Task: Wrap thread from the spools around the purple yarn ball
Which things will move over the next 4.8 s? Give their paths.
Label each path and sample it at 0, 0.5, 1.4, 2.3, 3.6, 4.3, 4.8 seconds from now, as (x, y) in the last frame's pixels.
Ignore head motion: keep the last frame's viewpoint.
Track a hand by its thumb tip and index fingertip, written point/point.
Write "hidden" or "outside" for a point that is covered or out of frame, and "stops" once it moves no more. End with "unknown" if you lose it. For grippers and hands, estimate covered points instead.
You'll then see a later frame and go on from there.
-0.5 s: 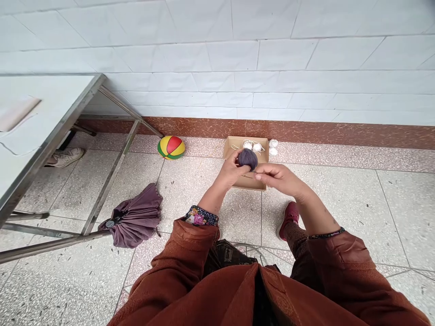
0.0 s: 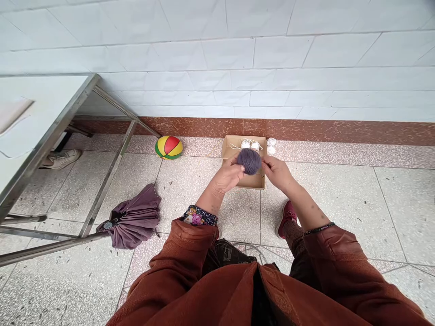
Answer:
purple yarn ball: (249, 161) (249, 167) (248, 165) (246, 165) (251, 166) (263, 186) (255, 172)
left hand: (247, 167)/(252, 154) (253, 176)/(252, 155) (252, 173)/(249, 157) (249, 175)/(250, 154) (254, 178)/(254, 157) (263, 199)/(269, 154) (255, 184)/(258, 163)
right hand: (258, 163)/(258, 168) (260, 161)/(260, 165) (254, 168)/(256, 174) (255, 172)/(256, 175) (257, 160)/(257, 165) (257, 162)/(258, 166) (255, 166)/(257, 171)

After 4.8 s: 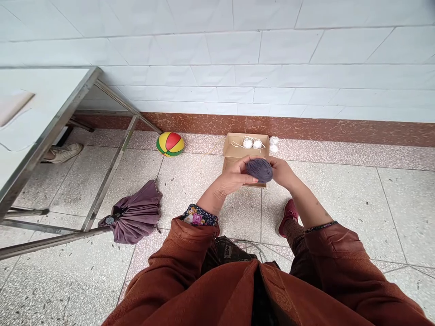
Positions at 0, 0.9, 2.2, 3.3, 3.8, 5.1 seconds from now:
purple yarn ball: (259, 170) (263, 173) (255, 162) (244, 154) (258, 174) (245, 156)
left hand: (258, 183)/(262, 162) (262, 179)/(266, 157) (255, 166)/(253, 153) (245, 153)/(245, 148) (261, 180)/(265, 162) (248, 153)/(247, 148)
right hand: (258, 164)/(260, 169) (264, 155)/(266, 160) (258, 163)/(258, 167) (253, 170)/(254, 175) (268, 153)/(269, 160) (248, 176)/(248, 181)

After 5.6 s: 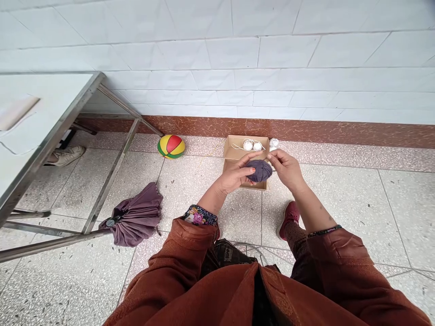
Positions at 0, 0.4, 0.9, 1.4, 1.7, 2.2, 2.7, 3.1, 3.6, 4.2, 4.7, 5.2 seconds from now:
purple yarn ball: (259, 170) (246, 161) (250, 161) (247, 166) (256, 171) (245, 159) (256, 172) (248, 161) (254, 172) (243, 162) (249, 162) (244, 162)
left hand: (257, 171)/(263, 155) (251, 159)/(249, 154) (246, 157)/(253, 152) (252, 164)/(251, 160) (255, 167)/(260, 157) (246, 156)/(245, 153) (253, 165)/(262, 156) (248, 166)/(249, 152) (256, 175)/(256, 159) (249, 163)/(245, 156) (245, 160)/(252, 154) (251, 164)/(246, 154)
right hand: (266, 155)/(267, 161) (250, 177)/(250, 181) (260, 161)/(261, 167) (257, 163)/(255, 167) (261, 160)/(259, 165) (250, 174)/(247, 178) (261, 158)/(259, 164) (258, 164)/(257, 167) (258, 160)/(257, 165) (249, 173)/(248, 177) (256, 165)/(254, 168) (250, 173)/(248, 177)

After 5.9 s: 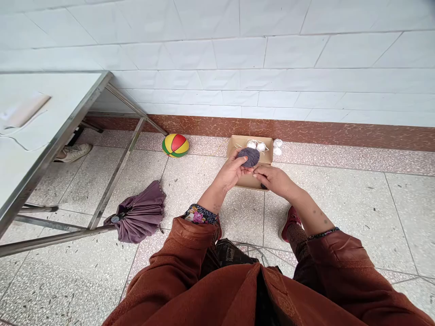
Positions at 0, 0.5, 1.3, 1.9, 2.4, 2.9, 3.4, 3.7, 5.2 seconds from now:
purple yarn ball: (248, 158) (264, 173) (249, 161) (251, 159) (263, 173) (252, 168) (241, 150) (246, 158) (251, 156)
left hand: (249, 158)/(249, 150) (260, 166)/(266, 160) (250, 161)/(247, 154) (249, 159)/(250, 152) (260, 175)/(265, 158) (259, 174)/(256, 162) (240, 149)/(241, 147) (251, 159)/(247, 150) (249, 154)/(251, 151)
right hand: (253, 174)/(253, 179) (269, 155)/(270, 162) (255, 176)/(254, 181) (256, 171)/(254, 175) (267, 159)/(266, 165) (262, 165)/(260, 169) (255, 169)/(255, 174) (251, 177)/(250, 183) (257, 170)/(256, 173)

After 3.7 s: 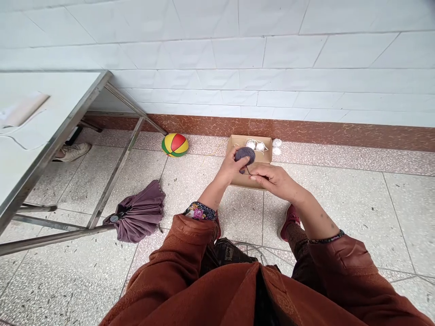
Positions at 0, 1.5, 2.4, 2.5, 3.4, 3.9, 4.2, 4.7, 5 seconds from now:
purple yarn ball: (245, 158) (250, 155) (253, 159) (252, 158) (248, 156) (261, 167) (250, 158) (260, 163) (252, 157)
left hand: (250, 159)/(246, 150) (248, 154)/(250, 151) (251, 158)/(254, 150) (252, 159)/(252, 149) (248, 155)/(250, 148) (256, 163)/(264, 154) (253, 157)/(252, 151) (252, 158)/(264, 154) (254, 158)/(252, 153)
right hand: (250, 177)/(249, 182) (256, 169)/(255, 173) (257, 168)/(255, 171) (255, 171)/(252, 174) (252, 172)/(252, 178) (265, 160)/(265, 166) (253, 173)/(252, 177) (265, 162)/(264, 164) (257, 170)/(255, 174)

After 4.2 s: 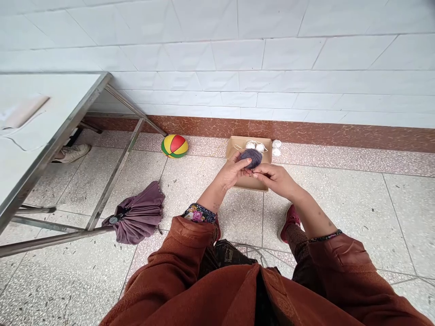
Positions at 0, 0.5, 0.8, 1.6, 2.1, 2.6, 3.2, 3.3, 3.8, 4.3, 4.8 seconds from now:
purple yarn ball: (250, 159) (260, 165) (251, 159) (255, 162) (256, 172) (246, 157) (253, 161) (249, 160) (260, 172) (257, 177) (252, 169)
left hand: (252, 159)/(251, 153) (252, 160)/(263, 155) (254, 160)/(252, 154) (252, 162)/(256, 154) (260, 173)/(259, 162) (246, 156)/(248, 151) (249, 158)/(256, 154) (250, 158)/(251, 154) (256, 170)/(264, 155) (261, 181)/(264, 164) (257, 175)/(256, 163)
right hand: (253, 175)/(252, 179) (265, 163)/(263, 166) (257, 172)/(255, 176) (263, 164)/(262, 168) (262, 163)/(262, 168) (254, 173)/(253, 176) (259, 167)/(260, 172) (254, 175)/(256, 180) (265, 163)/(263, 167) (263, 163)/(264, 168) (258, 169)/(258, 175)

